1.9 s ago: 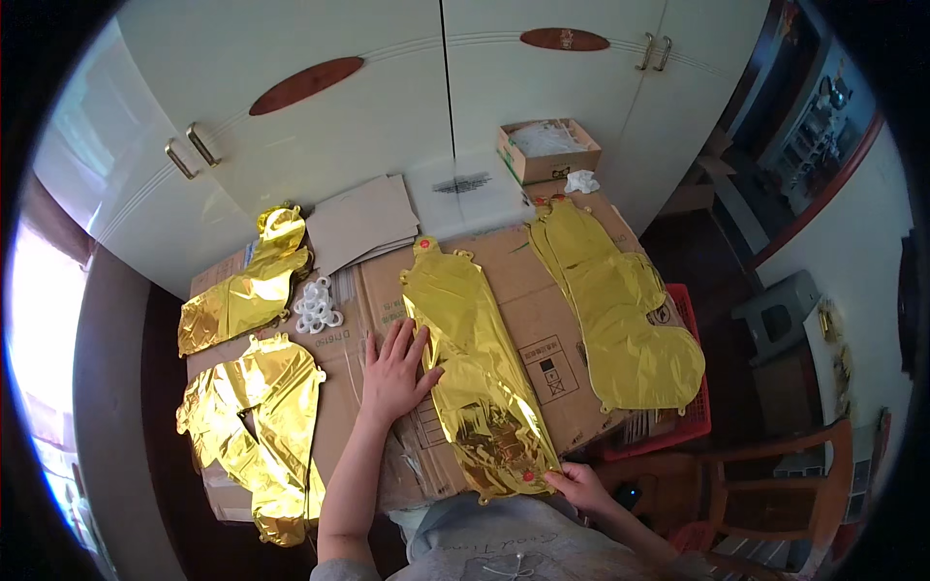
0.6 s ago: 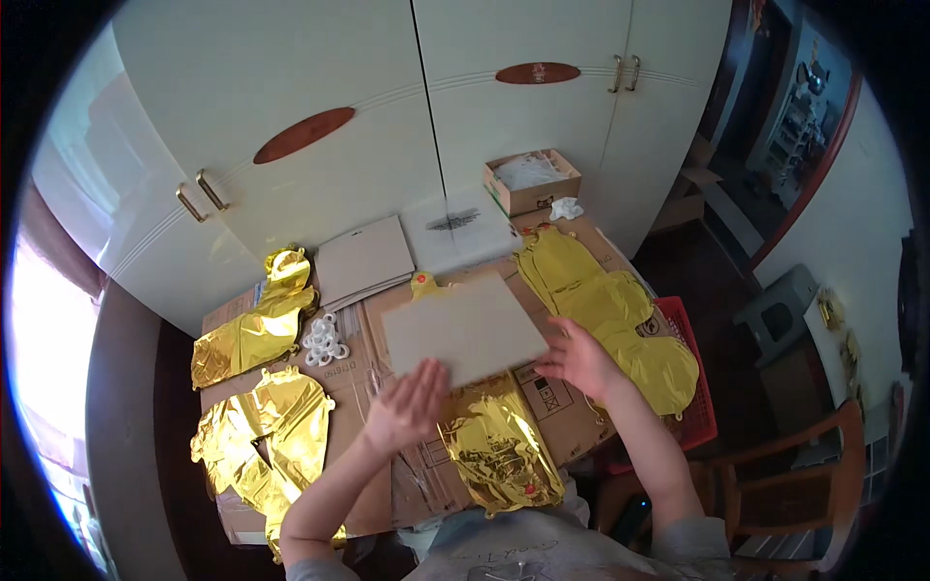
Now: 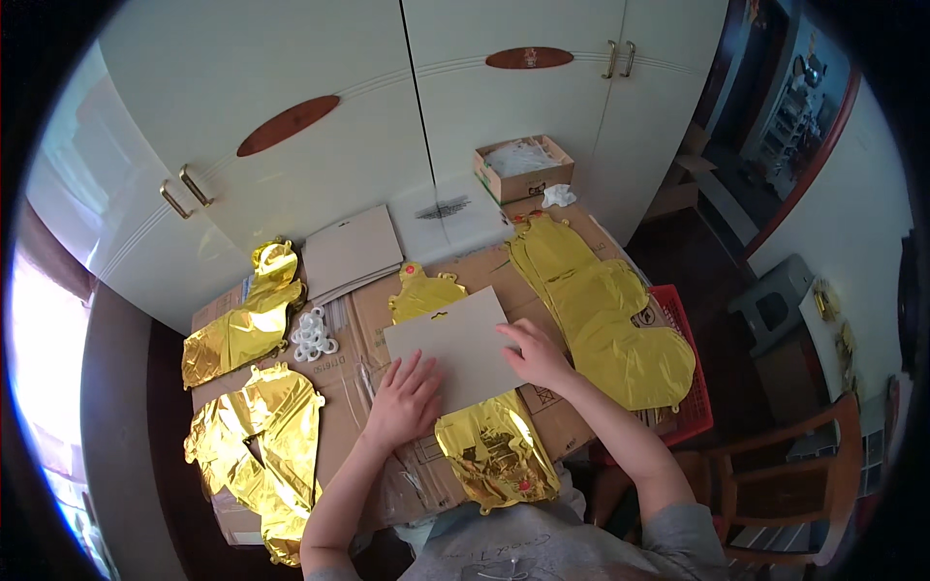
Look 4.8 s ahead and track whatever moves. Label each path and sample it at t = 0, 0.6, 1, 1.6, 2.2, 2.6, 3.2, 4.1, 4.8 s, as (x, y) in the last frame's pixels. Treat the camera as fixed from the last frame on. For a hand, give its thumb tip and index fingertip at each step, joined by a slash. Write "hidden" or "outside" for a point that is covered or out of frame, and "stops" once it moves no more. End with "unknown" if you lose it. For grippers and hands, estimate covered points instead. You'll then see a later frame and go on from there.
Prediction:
gold foil balloon: (485, 424) (485, 424) (485, 424) (485, 424) (485, 424) (485, 424) (485, 424) (449, 377) (450, 368)
grey cardboard sheet: (452, 352) (452, 357) (452, 357) (453, 357) (453, 357) (453, 357) (452, 358) (448, 329) (423, 351)
left hand: (436, 399)/(437, 377) (446, 392)/(459, 363) unknown
right hand: (506, 352)/(500, 328) (495, 382)/(484, 369) unknown

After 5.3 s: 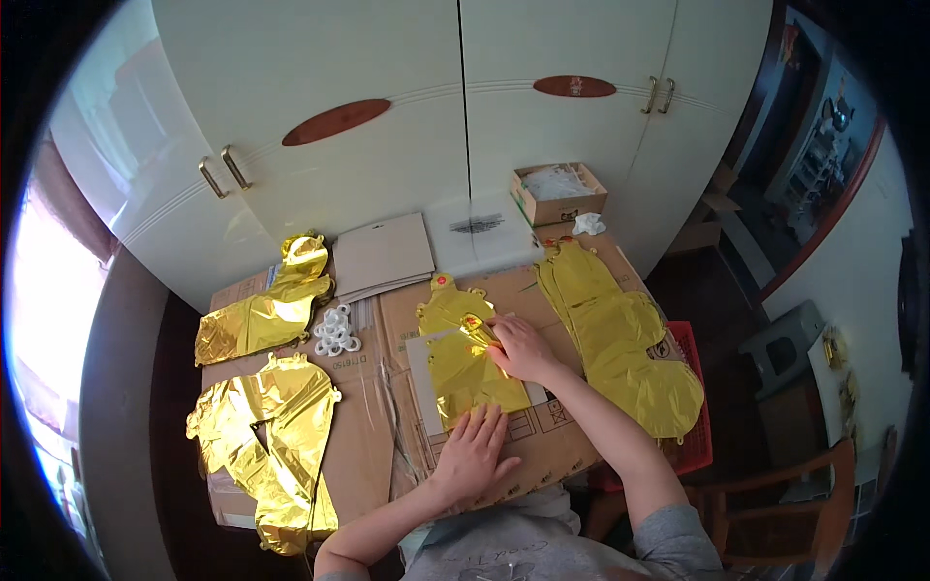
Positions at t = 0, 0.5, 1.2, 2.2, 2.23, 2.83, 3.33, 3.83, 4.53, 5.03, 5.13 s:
gold foil balloon: (468, 370) (470, 372) (475, 388) (468, 380) (468, 380) (468, 391) (471, 372) (473, 395) stops
grey cardboard sheet: (424, 381) (424, 381) (526, 402) (573, 325) stops
left hand: (515, 457)/(502, 414) (523, 469)/(514, 417) (529, 495)/(525, 441) (523, 499)/(514, 448) (523, 498)/(514, 448) (528, 497)/(521, 442) (531, 496)/(521, 442) (534, 494)/(527, 438) stops
right hand: (491, 346)/(496, 331) (489, 355)/(487, 321) (517, 361)/(505, 337) (507, 457)/(488, 430) (506, 454)/(487, 425) (488, 386)/(471, 360) (464, 433)/(442, 411) (441, 385)/(441, 368) (435, 364)/(439, 363) (429, 374)/(434, 349) (431, 397)/(431, 347)

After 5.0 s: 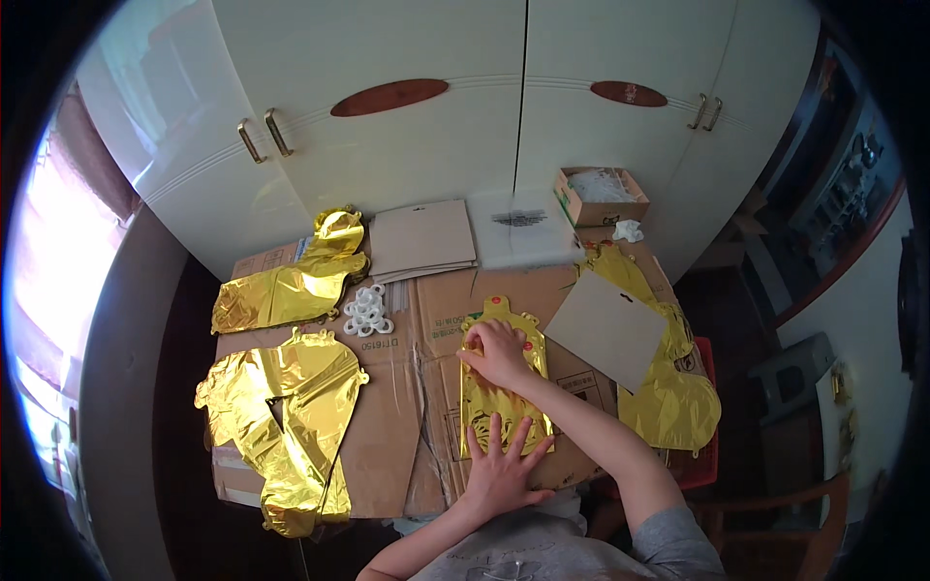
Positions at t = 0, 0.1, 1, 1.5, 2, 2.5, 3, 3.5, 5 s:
gold foil balloon: (503, 395) (501, 395) (501, 393) (503, 357) (503, 382) (502, 378) (501, 378) (498, 377) (490, 389)
left hand: (552, 494)/(552, 437) (551, 494)/(552, 437) (550, 496)/(552, 438) (552, 495)/(549, 440) (500, 494)/(485, 453) (494, 502)/(479, 450) (500, 494)/(482, 440) (515, 491)/(492, 426) (525, 495)/(532, 439)
right hand: (459, 364)/(466, 339) (459, 388)/(464, 337) (458, 351)/(476, 320) (478, 396)/(474, 382) (512, 465)/(502, 442) (510, 473)/(499, 441) (508, 471)/(496, 443) (512, 462)/(501, 429) (552, 436)/(535, 427)

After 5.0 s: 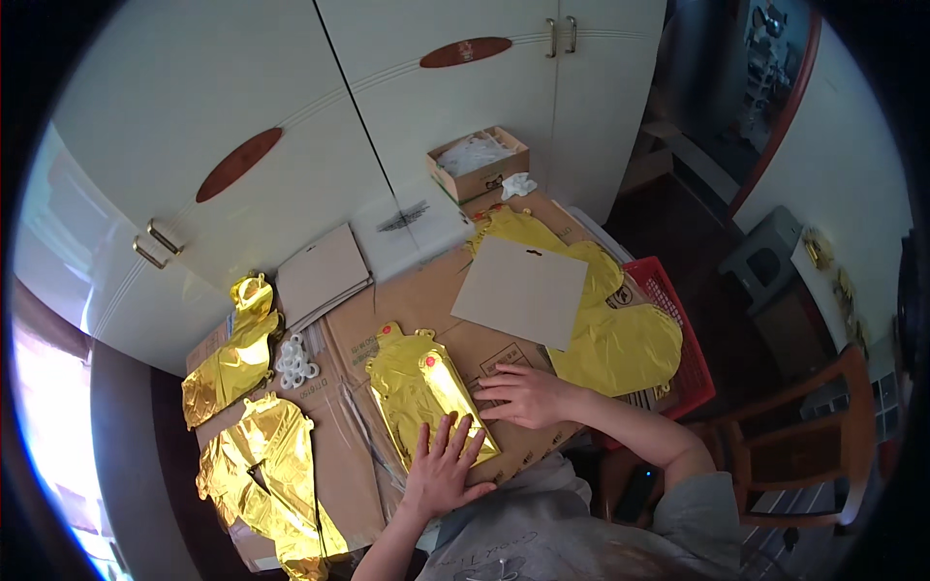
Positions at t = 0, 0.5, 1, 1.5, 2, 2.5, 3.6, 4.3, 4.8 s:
right hand: (504, 418)/(483, 416) (501, 428)/(481, 422) (501, 431)/(483, 423) (505, 428)/(483, 421) (494, 418)/(475, 402) (481, 403)/(465, 384) (460, 406)/(439, 342) (499, 409)/(484, 402) (512, 441)/(493, 437)

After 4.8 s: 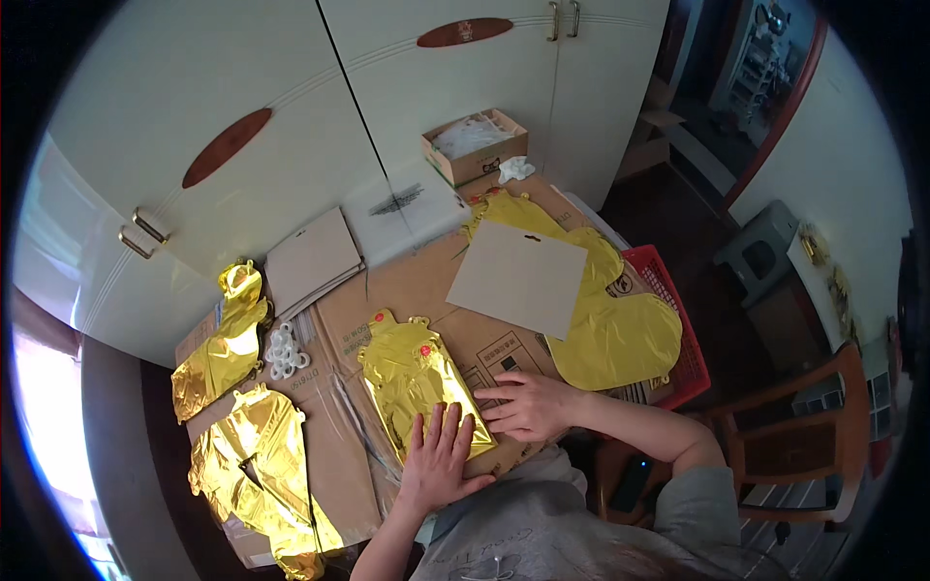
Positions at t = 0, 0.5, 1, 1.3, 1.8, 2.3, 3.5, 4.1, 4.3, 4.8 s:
right hand: (509, 432)/(490, 428) (508, 439)/(489, 433) (511, 436)/(493, 431) (502, 434)/(482, 420) (503, 426)/(482, 412) (492, 421)/(473, 404) (472, 392)/(455, 376) (466, 371)/(451, 354) (463, 366)/(448, 352) (450, 349)/(433, 329)

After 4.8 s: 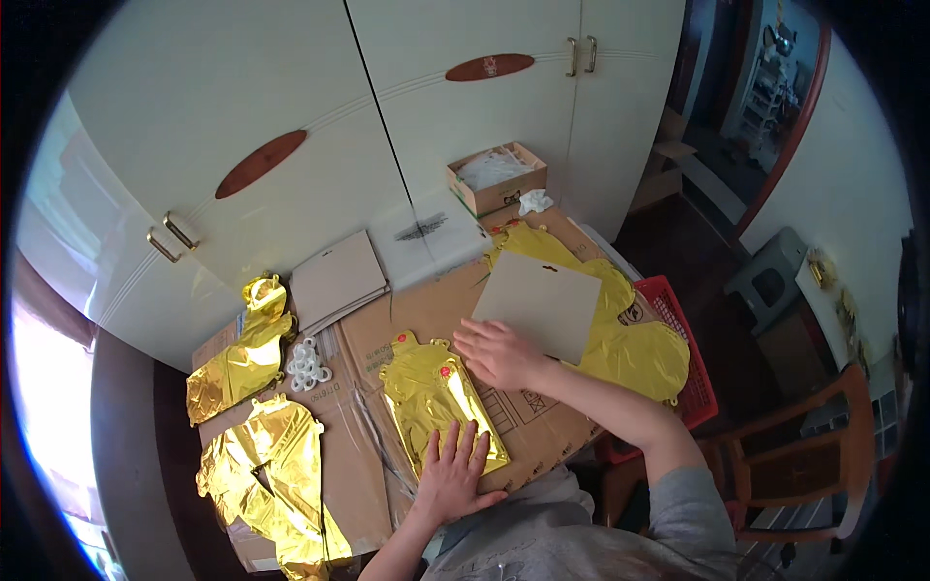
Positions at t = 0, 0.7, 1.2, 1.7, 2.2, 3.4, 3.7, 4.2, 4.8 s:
left hand: (507, 493)/(482, 433) (507, 490)/(496, 437) (510, 490)/(510, 440) (508, 490)/(491, 444) (500, 511)/(453, 468) (506, 511)/(474, 465) (506, 511)/(484, 463) (510, 513)/(486, 464) (510, 508)/(479, 462)
right hand: (468, 371)/(454, 351) (456, 396)/(432, 366) (448, 370)/(428, 334) (438, 432)/(413, 421) (433, 450)/(408, 440) (508, 449)/(504, 431) (503, 459)/(507, 435) (503, 459)/(500, 437) (530, 356)/(517, 318)

